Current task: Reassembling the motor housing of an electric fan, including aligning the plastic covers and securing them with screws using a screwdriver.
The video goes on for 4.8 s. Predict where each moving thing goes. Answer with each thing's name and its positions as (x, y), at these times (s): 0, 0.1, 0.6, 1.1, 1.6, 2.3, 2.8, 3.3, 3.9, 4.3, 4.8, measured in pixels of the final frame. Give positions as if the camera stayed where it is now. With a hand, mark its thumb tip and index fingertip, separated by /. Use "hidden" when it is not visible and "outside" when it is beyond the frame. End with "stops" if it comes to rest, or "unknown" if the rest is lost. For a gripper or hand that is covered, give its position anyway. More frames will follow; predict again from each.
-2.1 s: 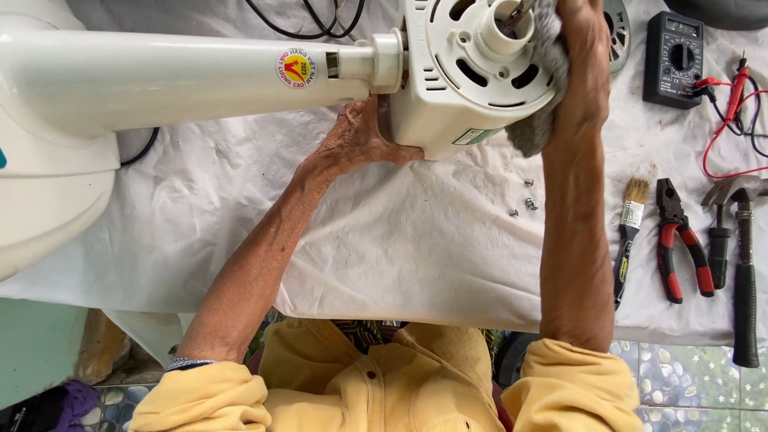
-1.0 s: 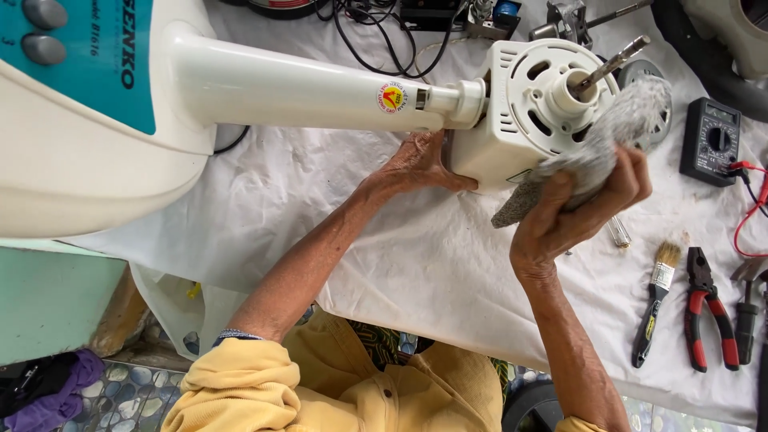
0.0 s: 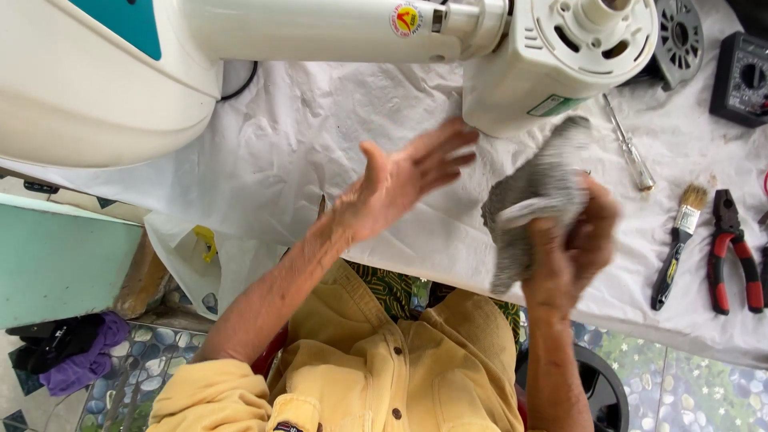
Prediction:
grey cleaning cloth: (534, 202) (470, 201) (518, 232) (392, 125) (372, 136) (360, 138) (337, 155) (404, 161) (367, 126) stops
left hand: (367, 146)/(462, 122) (383, 189)/(486, 177) (473, 353)/(496, 265) (357, 149)/(385, 120) (364, 172)/(377, 117) (323, 166)/(373, 154) (326, 195)/(342, 160) (413, 196)/(435, 198) (466, 141)/(449, 70) (500, 129)/(485, 68) (500, 131)/(481, 58)
right hand: (528, 214)/(563, 185) (468, 222)/(487, 191) (528, 204)/(506, 209) (496, 253)/(493, 219) (497, 239)/(494, 219) (497, 237)/(492, 221) (501, 234)/(495, 220) (500, 232)/(493, 217) (501, 236)/(491, 220) (500, 234)/(489, 219) (609, 125)/(670, 53)

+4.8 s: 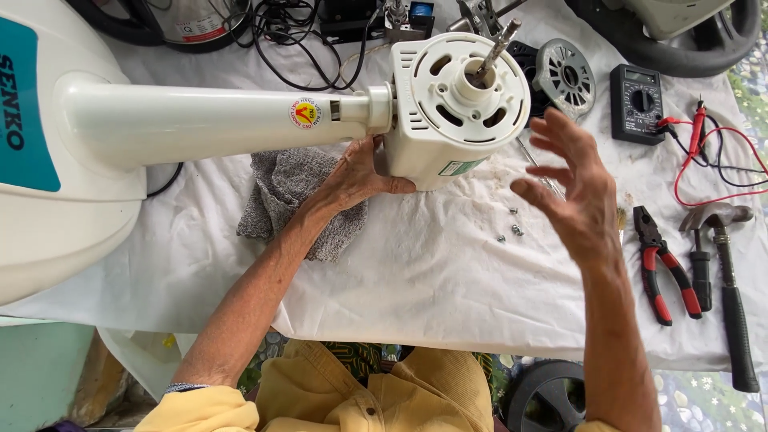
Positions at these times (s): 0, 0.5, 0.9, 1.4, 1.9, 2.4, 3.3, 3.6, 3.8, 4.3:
white electric fan: (242, 120) (245, 119) (244, 130) (238, 136) (230, 134) (231, 130) (240, 137) (248, 138) stops
small metal screw: (512, 210) (512, 210) (512, 210) (512, 210) (512, 210) (512, 210) (512, 204) (546, 179) (541, 155) (476, 152)
left hand: (423, 192)/(396, 125) (416, 188)/(395, 136) (414, 206)/(392, 139) (414, 211)/(407, 154) (411, 211)/(405, 152) (410, 211)/(396, 149) (405, 218)/(384, 155) (411, 216)/(390, 135) stops
right hand: (505, 186)/(546, 114) (464, 174)/(491, 78) (466, 194)/(513, 95) (462, 206)/(511, 125) (472, 203)/(491, 158) (540, 222)/(538, 220) (517, 208)/(515, 199) (545, 186)/(556, 173) (538, 159)/(559, 146) (476, 149)/(484, 145)

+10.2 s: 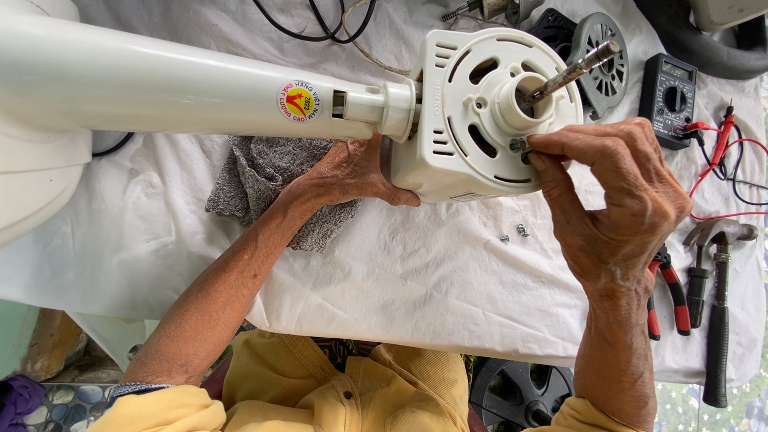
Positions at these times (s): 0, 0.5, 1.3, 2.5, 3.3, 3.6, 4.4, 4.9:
right hand: (534, 142)/(542, 141) (526, 136)/(531, 136) (524, 130)/(544, 132) (524, 134)/(531, 129) (528, 135)/(531, 131) (531, 133)/(521, 132) (524, 134)/(522, 138) (522, 139)/(533, 135)

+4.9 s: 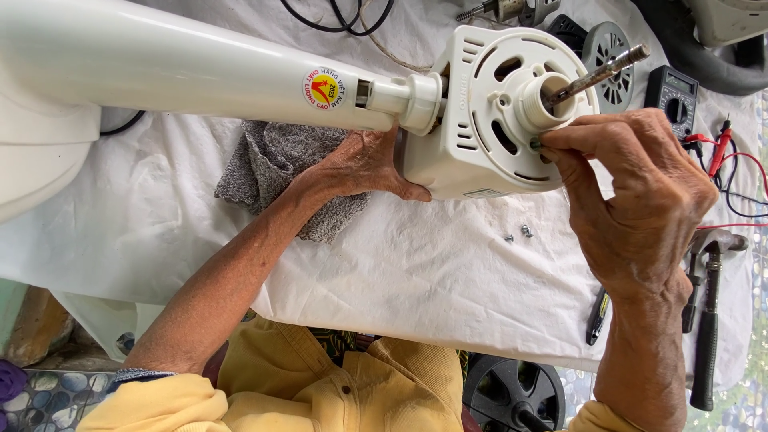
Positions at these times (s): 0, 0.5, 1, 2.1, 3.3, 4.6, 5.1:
white electric fan: (259, 76) (259, 76) (258, 75) (257, 75) (256, 76) (240, 87) (242, 89)
clear-handled screwdriver: hidden hidden hidden hidden (572, 187) (747, 176) (748, 134)
left hand: (425, 205)/(414, 107) (425, 204)/(414, 106) (424, 204)/(413, 108) (425, 205)/(412, 113) (421, 201)/(415, 128) (424, 209)/(407, 127) (423, 209)/(414, 122)
right hand: (542, 137)/(553, 133) (540, 135)/(550, 135) (543, 140)/(543, 144) (548, 138)/(561, 134) (611, 246)/(617, 244) outside outside

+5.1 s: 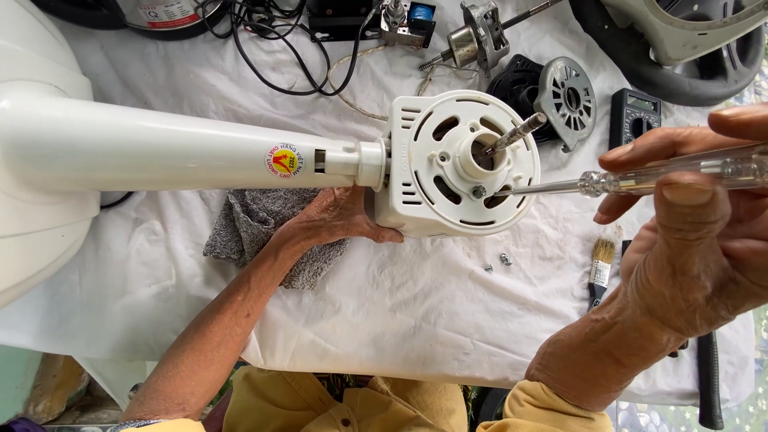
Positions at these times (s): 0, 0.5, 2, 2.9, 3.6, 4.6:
clear-handled screwdriver: (636, 181) (626, 171) (614, 170) (606, 175) (606, 177) (600, 163)
right hand: (692, 170)/(714, 123) (670, 141)/(703, 132) (661, 131)/(698, 115) (662, 153)/(677, 122) (661, 151)/(708, 95) (642, 148)/(668, 101)

